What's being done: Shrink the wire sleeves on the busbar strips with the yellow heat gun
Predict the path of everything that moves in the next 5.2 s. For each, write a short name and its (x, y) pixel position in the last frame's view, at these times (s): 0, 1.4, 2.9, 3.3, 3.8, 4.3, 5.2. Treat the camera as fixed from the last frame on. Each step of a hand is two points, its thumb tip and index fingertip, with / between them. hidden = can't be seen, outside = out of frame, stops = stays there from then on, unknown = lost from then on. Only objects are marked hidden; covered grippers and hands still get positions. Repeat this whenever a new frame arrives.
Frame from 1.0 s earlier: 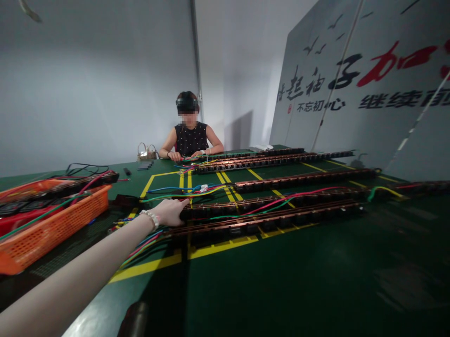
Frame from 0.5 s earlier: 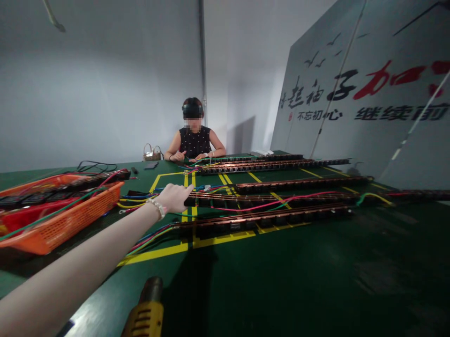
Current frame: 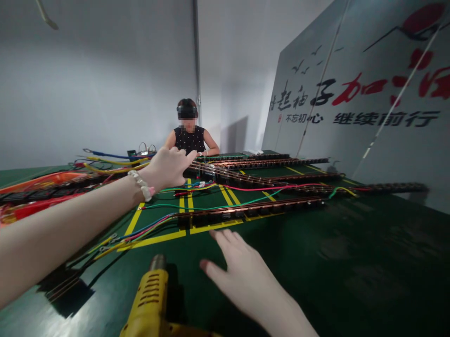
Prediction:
yellow heat gun: (149, 309) (149, 309) (149, 309) (149, 309) (149, 309) (149, 309) (169, 320)
long busbar strip with red and green wires: (281, 183) (284, 211) (289, 208) (280, 207) (283, 210) stops
copper busbar strip with multicolored wires: (257, 210) (262, 217) hidden (232, 197) stops
left hand: (189, 175)/(194, 156) (192, 206)/(184, 223) unknown
right hand: (204, 261)/(210, 233) (230, 225)/(222, 243) (247, 222)/(236, 235) (228, 221)/(225, 223) (224, 225)/(225, 238) (225, 242)/(222, 243) (121, 318)/(158, 308)

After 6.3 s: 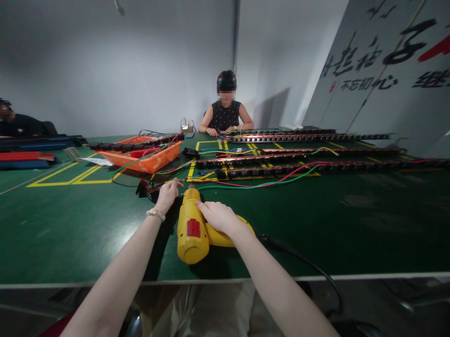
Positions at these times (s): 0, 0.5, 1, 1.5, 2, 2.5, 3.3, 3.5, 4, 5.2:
yellow heat gun: (198, 227) (200, 227) (208, 227) (229, 224) (253, 222) (239, 224) (202, 232) (201, 232) (212, 230) (246, 226)
left hand: (179, 179)/(184, 188) (184, 194)/(188, 192) (187, 189)/(187, 193) (183, 183)/(180, 193) (182, 180)/(179, 192) (187, 182)/(186, 195) stops
right hand: (198, 201)/(202, 213) (203, 211)/(204, 213) (214, 214)/(208, 213) (233, 214)/(225, 210) (254, 205)/(248, 210) (232, 193)/(237, 204) (198, 200)/(202, 213) (198, 200)/(202, 213) (204, 200)/(208, 210) (241, 196)/(242, 206)

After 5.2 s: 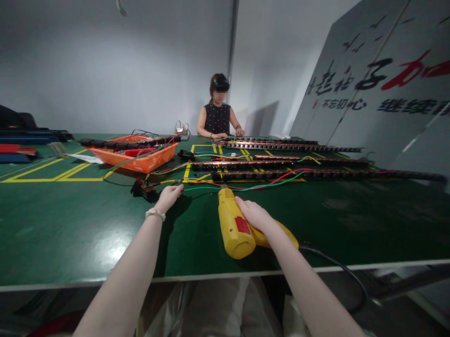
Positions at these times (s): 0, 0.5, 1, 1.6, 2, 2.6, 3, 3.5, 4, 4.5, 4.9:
yellow heat gun: (239, 226) (207, 236) (202, 239) (202, 237) (204, 226) (203, 227) (203, 226) (204, 226) (216, 223) (236, 221) (232, 221)
right hand: (237, 196)/(237, 207) (203, 204)/(204, 217) (202, 208)/(201, 220) (196, 284)/(202, 219) (196, 267)/(204, 207) (200, 267)/(204, 208) (202, 266)/(205, 208) (207, 261)/(204, 205) (220, 257)/(217, 203) (236, 252)/(241, 206) (225, 249)/(237, 207)

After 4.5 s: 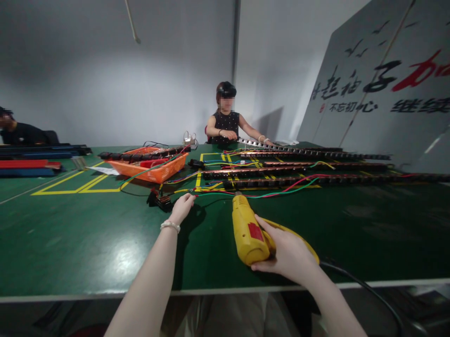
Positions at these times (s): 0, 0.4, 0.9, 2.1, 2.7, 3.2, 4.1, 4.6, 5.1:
yellow heat gun: (253, 231) (249, 232) (225, 233) (224, 241) (256, 234) (238, 238) (218, 252) (248, 240) (254, 237)
right hand: (256, 265)/(257, 215) (244, 262)/(253, 216) (215, 265)/(232, 218) (224, 279)/(227, 223) (259, 269)/(260, 219) (237, 278)/(242, 222) (219, 300)/(221, 231) (252, 280)/(253, 222) (254, 273)/(258, 221)

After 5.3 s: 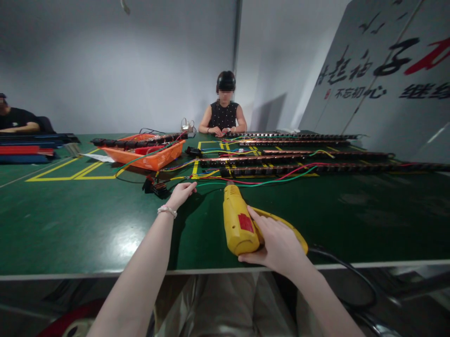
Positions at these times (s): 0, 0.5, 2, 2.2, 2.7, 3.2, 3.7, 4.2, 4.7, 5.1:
yellow heat gun: (243, 223) (209, 226) (246, 219) (243, 219) (207, 229) (202, 234) (230, 223) (237, 221) (198, 233) (203, 233)
right hand: (241, 257)/(249, 207) (202, 256)/(219, 226) (242, 253)/(255, 224) (237, 252)/(252, 226) (212, 245)/(220, 232) (200, 257)/(216, 237) (231, 248)/(240, 225) (228, 254)/(246, 226) (199, 253)/(213, 236) (199, 265)/(217, 235)

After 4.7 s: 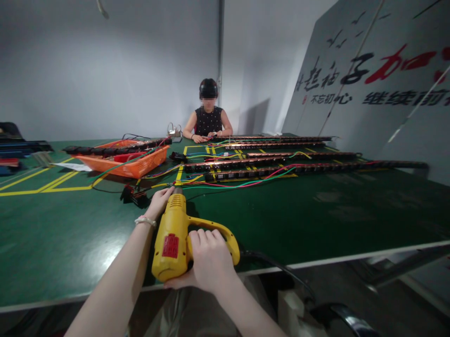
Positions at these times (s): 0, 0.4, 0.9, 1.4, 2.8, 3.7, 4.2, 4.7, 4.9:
yellow heat gun: (176, 242) (182, 241) (225, 222) (209, 227) (226, 225) (182, 238) (183, 239) (216, 227) (223, 225)
right hand: (177, 263)/(193, 244) (176, 276)/(196, 243) (220, 259)/(234, 227) (200, 259)/(218, 231) (222, 261)/(234, 229) (194, 249)/(197, 239) (191, 251)/(196, 238) (213, 264)/(226, 228) (221, 258)/(233, 226)

